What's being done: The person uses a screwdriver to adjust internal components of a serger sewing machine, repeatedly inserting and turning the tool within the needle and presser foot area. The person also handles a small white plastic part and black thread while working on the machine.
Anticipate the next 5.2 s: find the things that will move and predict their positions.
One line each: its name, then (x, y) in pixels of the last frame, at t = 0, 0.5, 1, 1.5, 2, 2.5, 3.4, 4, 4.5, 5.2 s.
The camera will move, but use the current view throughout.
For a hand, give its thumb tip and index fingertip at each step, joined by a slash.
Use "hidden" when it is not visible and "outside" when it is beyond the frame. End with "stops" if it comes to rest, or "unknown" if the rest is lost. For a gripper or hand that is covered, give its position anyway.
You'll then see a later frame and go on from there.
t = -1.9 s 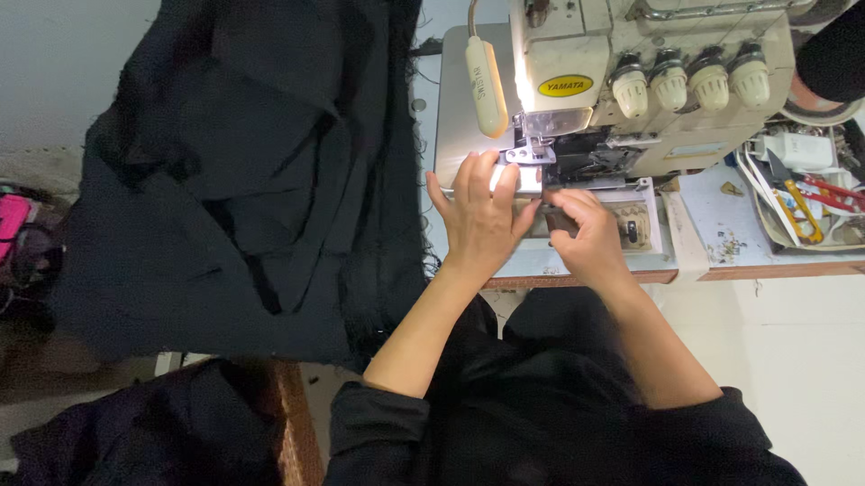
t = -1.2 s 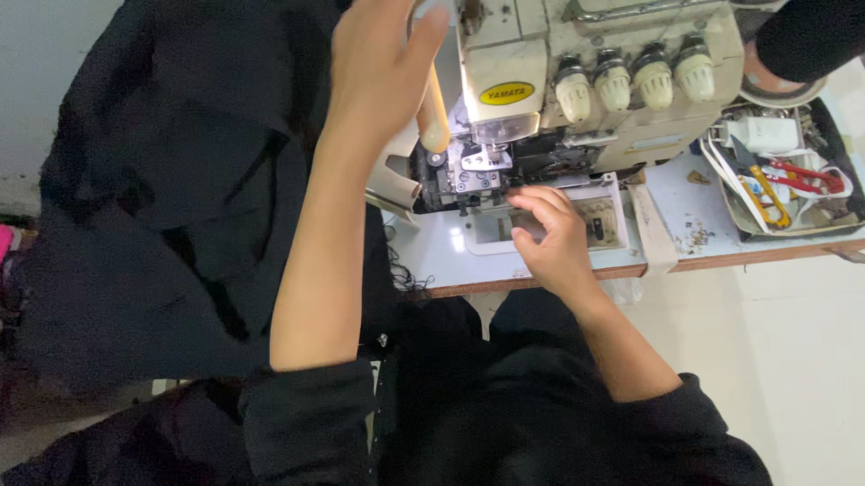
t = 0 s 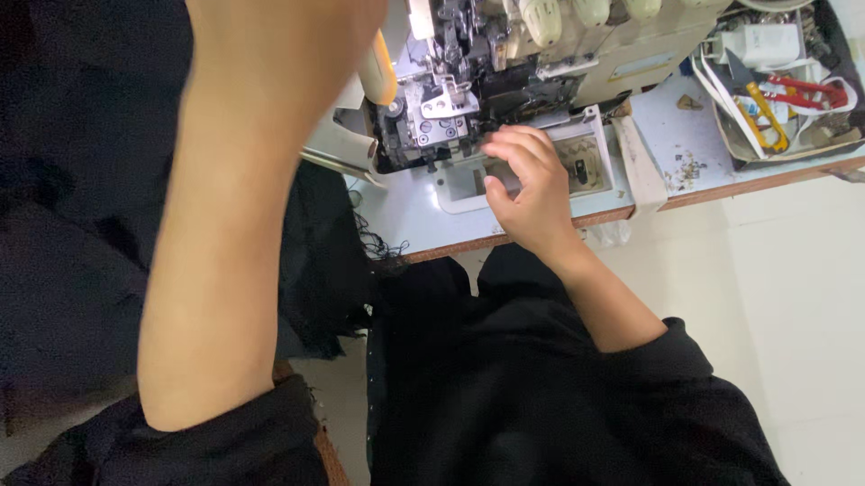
metal tweezers: (716, 97) (716, 97) (716, 97) (716, 97) (716, 97) (722, 94) (734, 87) (721, 93) (721, 93) (632, 101)
cream and orange gooseneck lamp: (378, 68) (378, 68) (378, 68) (378, 68) (378, 68) (378, 68) (406, 59) (409, 76) stops
right hand: (490, 179)/(489, 148) (487, 181)/(488, 150) (787, 9)/outside outside unknown

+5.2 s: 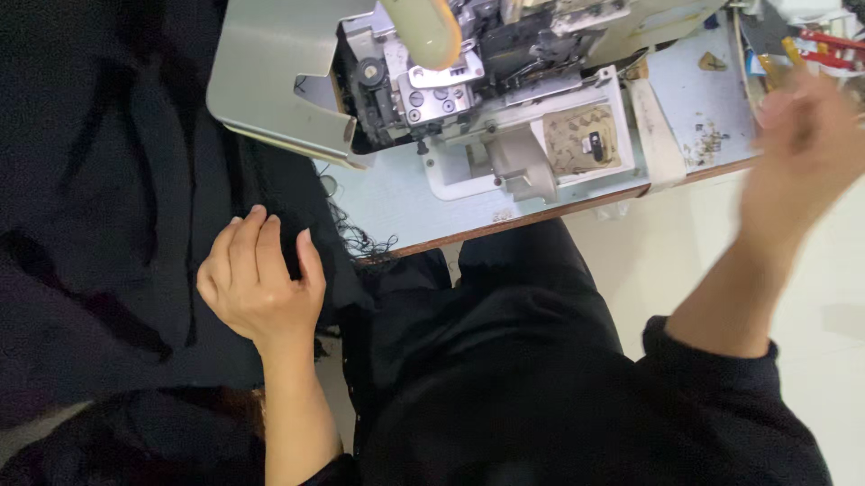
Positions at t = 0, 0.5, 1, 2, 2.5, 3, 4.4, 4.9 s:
metal tweezers: (662, 55) (579, 61) (588, 67) (588, 79) (589, 82) (588, 90) (556, 66) (581, 75)
right hand: (767, 93)/(772, 74) (637, 115)/(619, 88) (614, 121)/(614, 102) (600, 116)/(608, 107) (604, 122)/(610, 117) (601, 126)/(607, 124) (580, 102)/(581, 88) (605, 114)/(606, 102)

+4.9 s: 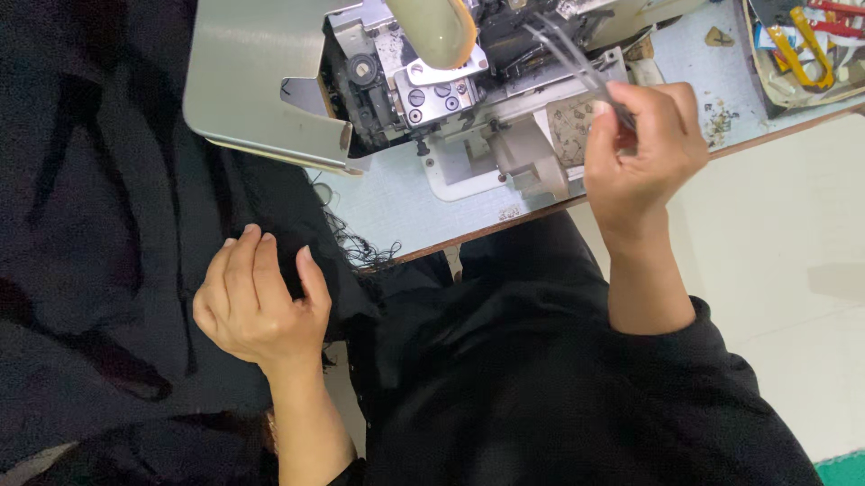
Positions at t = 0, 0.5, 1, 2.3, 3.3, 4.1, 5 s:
metal tweezers: (584, 68) (588, 72) (577, 62) (545, 93) (561, 142) (561, 43) (552, 47)
right hand: (610, 108)/(611, 97) (617, 113)/(619, 98) (620, 117)/(623, 134) (581, 126)/(579, 110) (596, 164)/(593, 148) (611, 68)/(598, 17) (597, 61)/(586, 41)

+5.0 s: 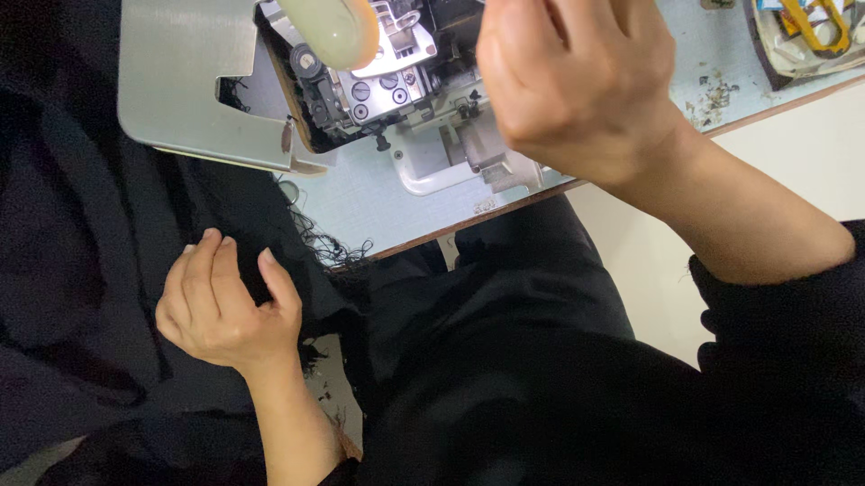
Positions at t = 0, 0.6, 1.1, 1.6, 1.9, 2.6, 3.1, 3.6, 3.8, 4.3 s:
metal tweezers: (495, 8) (489, 12) (498, 69) (504, 109) (510, 77) (499, 90) (491, 99) (475, 102) (497, 104) (519, 119)
right hand: (550, 19)/outside (552, 35)/(535, 11) (595, 115)/(581, 107) (554, 127)/(545, 108) (554, 89)/(550, 70) (586, 104)/(574, 106) (541, 119)/(520, 99) (501, 104)/(517, 138) (538, 123)/(535, 130) (575, 134)/(561, 121)

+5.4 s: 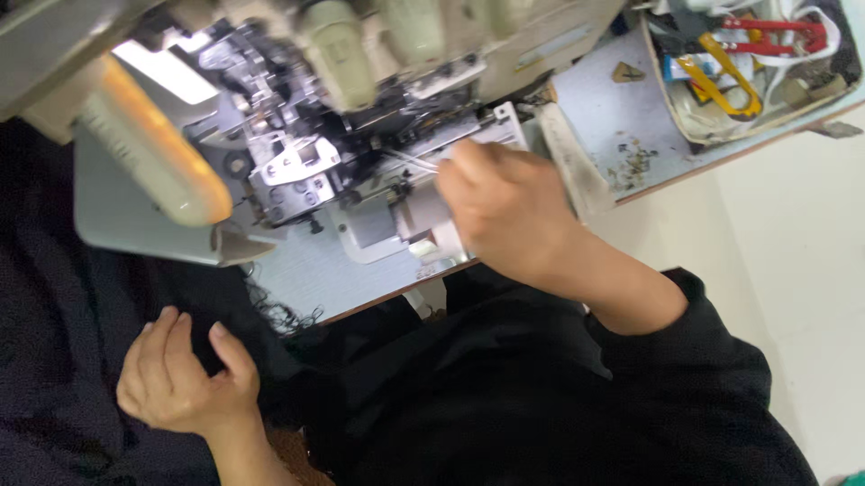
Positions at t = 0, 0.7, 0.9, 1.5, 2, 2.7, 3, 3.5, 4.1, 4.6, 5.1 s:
metal tweezers: (419, 162) (436, 173) (413, 176) (454, 178) (456, 190) (478, 201) (468, 206) (426, 204) (431, 165) (440, 160) (456, 177)
right hand: (459, 187)/(457, 188) (460, 184)/(454, 172) (437, 186)/(429, 176) (481, 186)/(474, 173) (483, 192)/(476, 179) (511, 207)/(505, 193) (492, 211)/(487, 199) (456, 211)/(446, 200) (449, 171)/(445, 166) (465, 162)/(457, 157) (486, 182)/(482, 176)

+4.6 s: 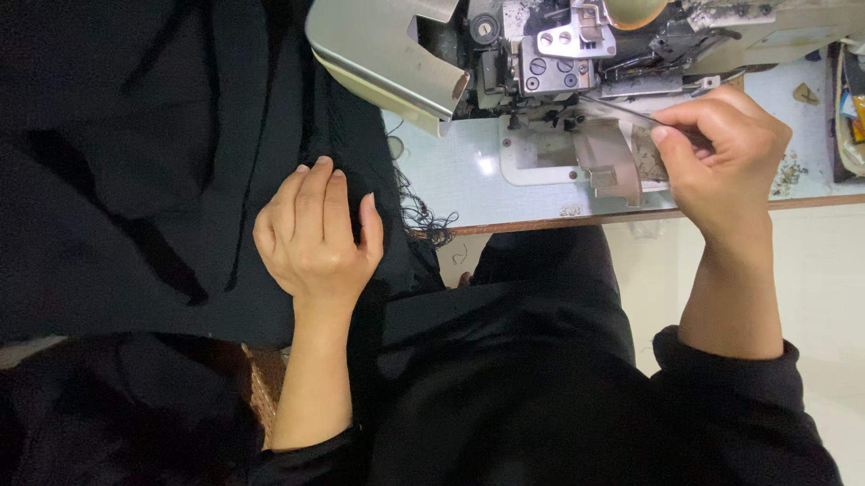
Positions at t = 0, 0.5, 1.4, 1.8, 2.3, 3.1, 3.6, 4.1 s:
metal tweezers: (638, 117) (643, 138) (655, 156) (697, 111) (647, 106) (647, 100) (651, 102) (607, 169)
left hand: (364, 187)/(335, 173) (363, 184)/(335, 171) (352, 193)/(329, 184) (346, 199)/(326, 191) (352, 196)/(328, 187) stops
right hand: (663, 127)/(661, 119) (673, 152)/(674, 145) (695, 180)/(695, 161) (729, 146)/(737, 133) (678, 144)/(678, 123) (679, 136)/(681, 140) (686, 120)/(690, 129) (659, 200)/(647, 175)

